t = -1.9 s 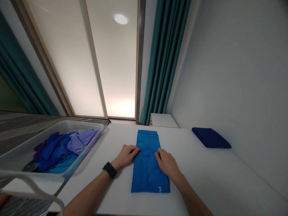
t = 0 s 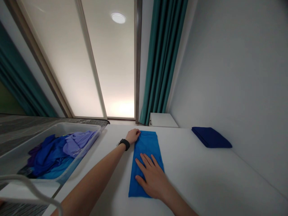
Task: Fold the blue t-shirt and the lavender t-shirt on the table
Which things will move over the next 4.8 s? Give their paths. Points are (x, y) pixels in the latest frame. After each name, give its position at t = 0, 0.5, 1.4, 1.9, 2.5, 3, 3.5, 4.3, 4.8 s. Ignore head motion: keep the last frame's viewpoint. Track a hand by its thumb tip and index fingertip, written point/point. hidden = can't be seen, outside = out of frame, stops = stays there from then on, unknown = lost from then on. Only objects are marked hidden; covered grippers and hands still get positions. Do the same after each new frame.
left hand: (139, 133)/(141, 133) (140, 133)/(141, 133) (140, 135)/(142, 130) (139, 144)/(141, 137) (143, 165)/(146, 149) (139, 159)/(144, 150) (138, 157)/(143, 153) (138, 156)/(142, 152) (135, 152)/(141, 152)

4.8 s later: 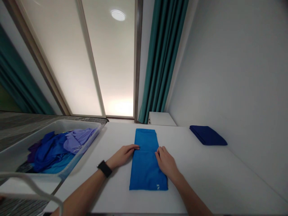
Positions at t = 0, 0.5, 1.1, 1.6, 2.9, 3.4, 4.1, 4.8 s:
bright blue marathon t-shirt: (147, 160) (147, 160) (147, 160) (147, 156) (147, 156) (147, 153) stops
left hand: (135, 149)/(141, 149) (139, 152)/(141, 150) (137, 152)/(138, 153) (161, 178)/(163, 160) (149, 191)/(153, 166) (142, 168)/(147, 155) (133, 155)/(136, 144) (142, 176)/(143, 174)
right hand: (156, 152)/(156, 155) (158, 152)/(155, 153) (158, 151)/(156, 149) (165, 150)/(160, 148) (152, 176)/(149, 161) (155, 173)/(151, 159) (171, 168)/(165, 167) (166, 180)/(157, 175)

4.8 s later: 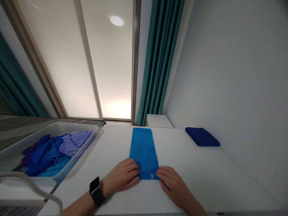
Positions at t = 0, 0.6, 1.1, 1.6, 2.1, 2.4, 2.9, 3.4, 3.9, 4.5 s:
bright blue marathon t-shirt: (144, 155) (144, 155) (143, 154) (143, 160) (143, 161) (144, 160) (144, 160) (143, 158) stops
left hand: (138, 177)/(140, 175) (136, 179)/(139, 174) (136, 176)/(140, 175) (131, 164)/(136, 162) (134, 150)/(136, 151) (135, 150)/(136, 152) (133, 151)/(135, 152) (143, 185)/(139, 186) (137, 185)/(142, 182) (132, 189)/(141, 160)
right hand: (161, 180)/(153, 176) (158, 177)/(151, 173) (156, 176)/(149, 172) (159, 171)/(152, 170) (150, 150)/(151, 153) (150, 151)/(149, 153) (150, 151)/(148, 151) (151, 181)/(152, 183) (156, 186)/(150, 182) (153, 179)/(144, 172)

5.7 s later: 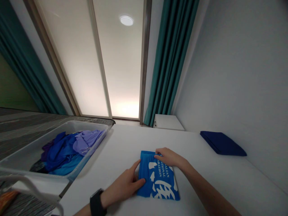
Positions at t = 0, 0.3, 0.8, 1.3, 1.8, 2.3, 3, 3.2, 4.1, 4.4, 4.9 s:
bright blue marathon t-shirt: (158, 176) (157, 174) (157, 174) (156, 171) (157, 172) (158, 171) (158, 170) (158, 169) (157, 166) stops
left hand: (144, 178)/(142, 159) (146, 150)/(146, 151) (150, 155)/(146, 155) (150, 148)/(146, 152) (143, 144)/(142, 150) (143, 151)/(146, 153) (145, 150)/(148, 151) (143, 150)/(147, 150) (140, 148)/(142, 150) (139, 147)/(140, 149) (153, 167)/(155, 154)
right hand: (154, 155)/(155, 157) (154, 152)/(156, 157) (155, 149)/(156, 154) (157, 146)/(158, 152) (157, 147)/(158, 152) (161, 146)/(162, 153) (161, 150)/(164, 154) (161, 149)/(162, 152) (161, 148)/(159, 145) (147, 165)/(146, 151) (158, 156)/(157, 147)

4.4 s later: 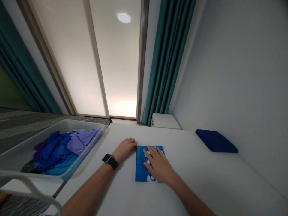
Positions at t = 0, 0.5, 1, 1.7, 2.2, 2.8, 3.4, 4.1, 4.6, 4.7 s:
bright blue marathon t-shirt: (151, 164) (151, 164) (153, 164) (152, 164) (156, 158) (155, 159) stops
left hand: (136, 146)/(137, 148) (150, 165)/(151, 153) (140, 148)/(142, 146) (137, 151)/(137, 152) (137, 158)/(138, 160) (142, 139)/(144, 142) (144, 144)/(144, 147) (148, 164)/(149, 166) (145, 165)/(149, 169) (146, 167)/(149, 169)
right hand: (144, 164)/(142, 150) (154, 155)/(153, 146) (161, 150)/(159, 142) (167, 172)/(160, 169) (171, 150)/(166, 143) unknown

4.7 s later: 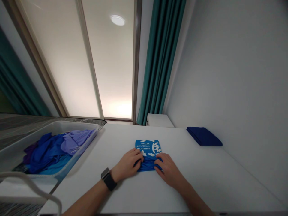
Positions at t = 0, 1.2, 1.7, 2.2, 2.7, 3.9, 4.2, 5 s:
left hand: (140, 162)/(143, 164) (147, 164)/(146, 163) (145, 162)/(145, 161) (140, 164)/(143, 164) (140, 164)/(145, 164) (148, 157)/(148, 146) (149, 158)/(147, 145) (162, 161)/(159, 147)
right hand: (156, 166)/(154, 165) (160, 166)/(157, 168) (151, 163)/(151, 163) (163, 165)/(158, 164) (164, 161)/(159, 165) (163, 143)/(158, 139) unknown

